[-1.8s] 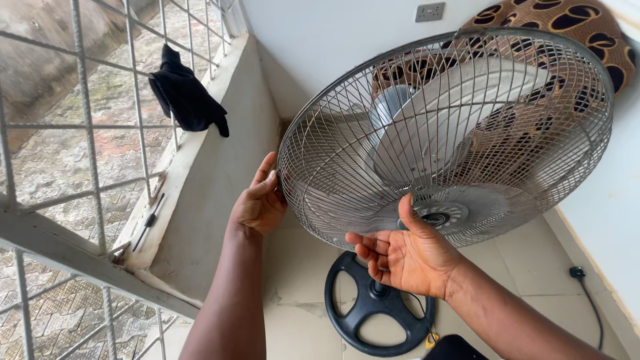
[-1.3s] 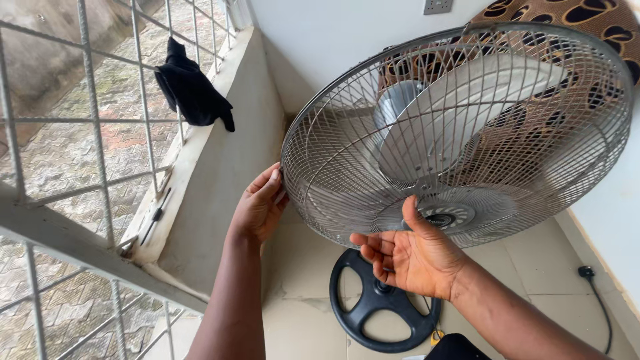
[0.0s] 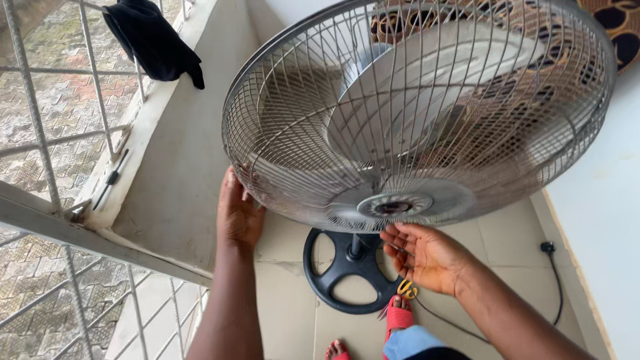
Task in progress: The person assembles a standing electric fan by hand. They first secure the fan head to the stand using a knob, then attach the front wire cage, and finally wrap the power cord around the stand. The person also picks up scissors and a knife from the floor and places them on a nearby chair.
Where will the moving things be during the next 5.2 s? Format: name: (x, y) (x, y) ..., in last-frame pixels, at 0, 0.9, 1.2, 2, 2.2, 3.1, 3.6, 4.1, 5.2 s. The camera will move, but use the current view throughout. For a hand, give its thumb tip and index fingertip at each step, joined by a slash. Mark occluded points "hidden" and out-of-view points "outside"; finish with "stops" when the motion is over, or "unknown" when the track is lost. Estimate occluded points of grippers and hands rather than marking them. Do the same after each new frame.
standing fan with wire cage: (412, 120) (405, 118) (410, 121) (405, 127) (399, 125) (409, 133) (403, 123) (394, 138) (376, 136)
left hand: (234, 174)/(239, 160) (216, 145)/(225, 154) (227, 136)/(239, 151) (215, 146)/(223, 147) (216, 147)/(225, 150) (270, 157)/(271, 150) (256, 149)/(269, 154) (276, 201)/(276, 188) (319, 218)/(309, 214)
right hand: (400, 223)/(392, 228) (410, 223)/(403, 224) (405, 217)/(399, 218) (418, 200)/(400, 222) (404, 203)/(392, 214) (429, 190)/(410, 204) (412, 187)/(399, 202) (422, 234)/(398, 231) (415, 213)/(403, 210)

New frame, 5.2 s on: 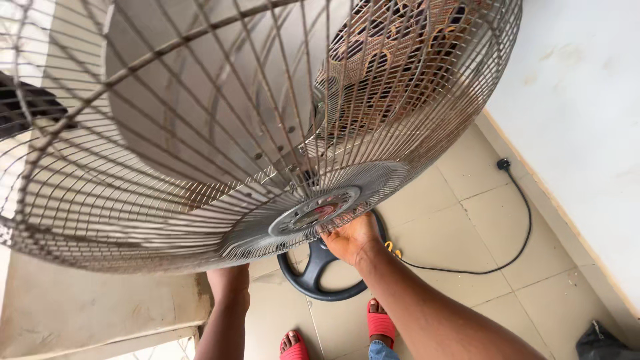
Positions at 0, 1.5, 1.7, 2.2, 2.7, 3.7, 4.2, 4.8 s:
standing fan with wire cage: (270, 120) (318, 108) (309, 109) (254, 123) (229, 125) (239, 130) (243, 107) (253, 122)
left hand: (239, 243)/(228, 241) (244, 233)/(243, 232) (247, 239)/(243, 234) (188, 241)/(218, 205) (184, 252)/(208, 214) outside/(44, 235) outside outside
right hand: (348, 195)/(333, 196) (368, 186)/(348, 192) (365, 184)/(355, 190) (362, 182)/(352, 188) (356, 183)/(352, 185) (448, 46)/(418, 40) (439, 24)/(425, 12) (458, 25)/(450, 11)

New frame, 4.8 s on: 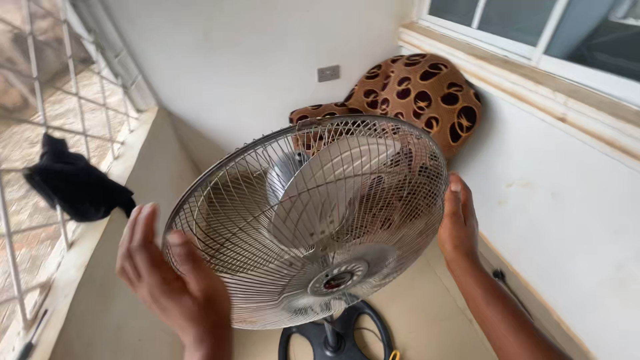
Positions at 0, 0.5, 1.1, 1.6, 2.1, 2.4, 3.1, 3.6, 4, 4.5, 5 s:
standing fan with wire cage: (310, 222) (350, 298) stops
black power cord with plug: (510, 290) (510, 290) (510, 290) (510, 290) (510, 290) outside outside outside outside (454, 317) (474, 236)
left hand: (181, 226)/(162, 207) (401, 315)/(406, 318) outside outside outside outside outside/(496, 359) outside outside outside (487, 272)/(495, 277)
right hand: (455, 183)/(451, 172) (472, 303)/(462, 295) outside outside outside outside outside outside outside (484, 303)/(468, 302) (497, 221)/(488, 220)

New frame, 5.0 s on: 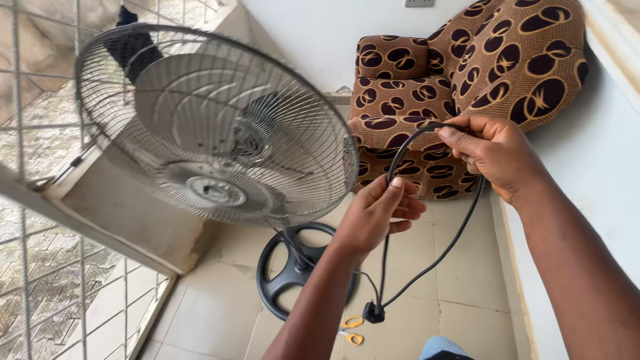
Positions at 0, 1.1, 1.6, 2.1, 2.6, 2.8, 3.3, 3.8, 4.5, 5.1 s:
black power cord with plug: (408, 142) (335, 57) (206, 65) (187, 124) (205, 147) (204, 141) (226, 131) (247, 122) (304, 113) (216, 108)
left hand: (398, 179)/(413, 192) (348, 99)/(345, 96) (298, 118)/(296, 113) (256, 108)/(250, 113) (272, 135)/(268, 142) (269, 135)/(266, 141) (272, 135)/(263, 147) (299, 140)/(313, 140) (283, 141)/(283, 133) (254, 106)/(226, 114)
right hand: (445, 135)/(440, 133) (359, 37)/(350, 46) (208, 43)/(201, 46) (183, 120)/(182, 127) (244, 161)/(250, 162) (253, 160)/(256, 165) (285, 143)/(269, 151) (287, 134)/(281, 141) (313, 97)/(316, 107) (203, 63)/(198, 77)

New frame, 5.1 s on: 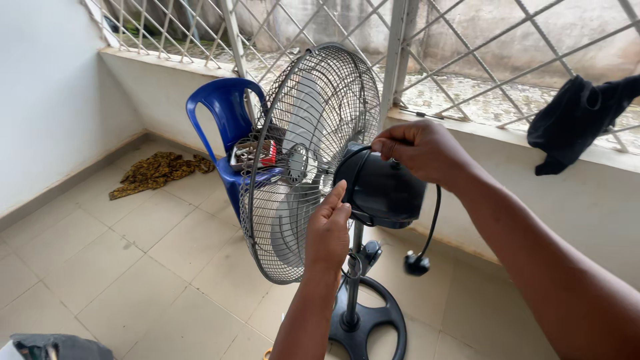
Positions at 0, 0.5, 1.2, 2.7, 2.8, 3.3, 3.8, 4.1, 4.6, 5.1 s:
black power cord with plug: (355, 170) (346, 153) (338, 179) (332, 187) (328, 190) (333, 205) (344, 318) stops
left hand: (347, 201)/(344, 178) (363, 196)/(352, 180) (376, 211)/(361, 192) (336, 263)/(335, 246) (324, 265)/(323, 252) (249, 290)/(221, 281) (203, 303)/(210, 281) (188, 283)/(198, 267) (220, 188)/(229, 179) (282, 167)/(293, 175)
right hand: (376, 145)/(375, 148) (373, 120)/(375, 117) (385, 163)/(374, 167) (382, 252)/(378, 244) (390, 250)/(388, 240) (336, 296)/(334, 297) (283, 285)/(282, 285) (222, 274)/(222, 268) (224, 201)/(238, 189) (244, 187)/(267, 187)

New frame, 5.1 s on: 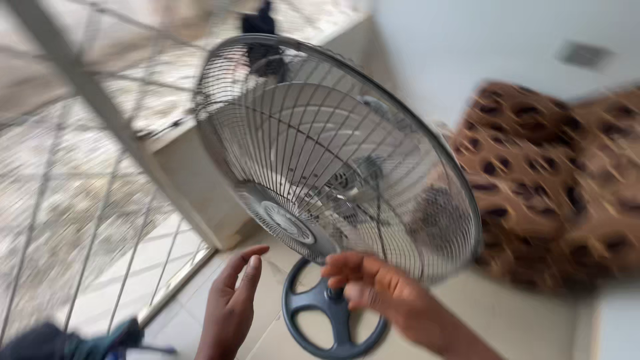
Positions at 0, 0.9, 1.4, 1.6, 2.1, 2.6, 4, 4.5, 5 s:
standing fan with wire cage: (335, 165) (325, 155) (350, 170) (344, 179) stops
left hand: (257, 269)/(267, 258) (206, 107)/(220, 102) (213, 126)/(224, 120) (206, 152)/(211, 140) (247, 316)/(254, 306) outside outside outside outside
right hand: (352, 291)/(331, 269) (413, 217)/(478, 189) (436, 219)/(494, 195) (435, 248)/(490, 236) outside outside outside outside outside

